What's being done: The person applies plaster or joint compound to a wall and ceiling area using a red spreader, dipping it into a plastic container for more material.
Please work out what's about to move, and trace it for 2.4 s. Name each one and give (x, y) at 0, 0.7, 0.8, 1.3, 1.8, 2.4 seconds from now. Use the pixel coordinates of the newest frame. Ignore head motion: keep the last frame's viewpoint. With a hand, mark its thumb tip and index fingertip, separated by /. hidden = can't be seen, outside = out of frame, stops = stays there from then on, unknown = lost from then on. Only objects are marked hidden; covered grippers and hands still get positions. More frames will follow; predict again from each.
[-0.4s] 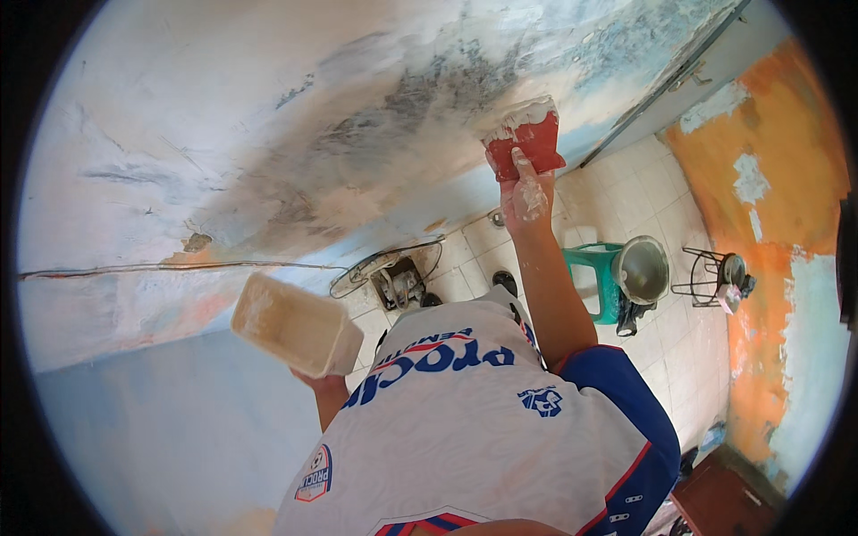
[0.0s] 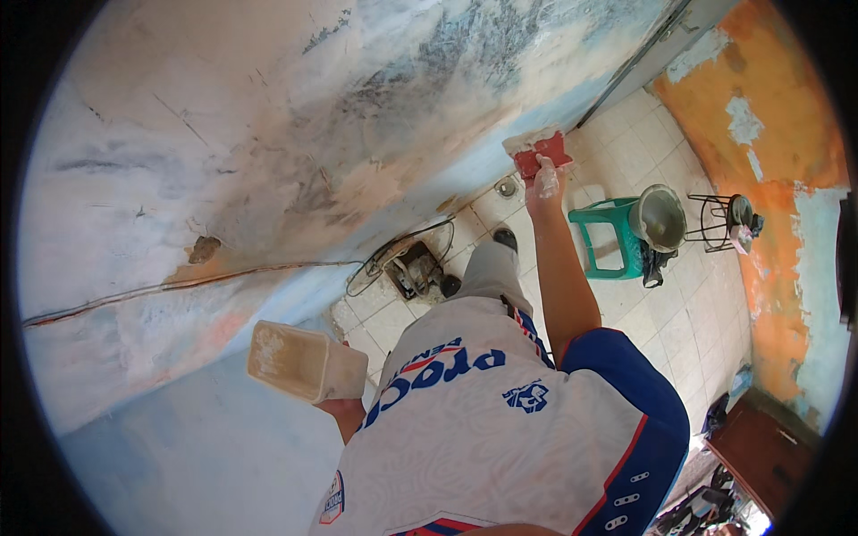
red plaster spreader: (538, 151) (509, 108) (528, 93) (506, 95) (508, 134) (511, 133)
right hand: (539, 155)/(545, 144) (518, 99)/(504, 108) (532, 85)/(518, 92) (514, 81)/(502, 92) (519, 118)/(508, 129) (521, 116)/(511, 122)

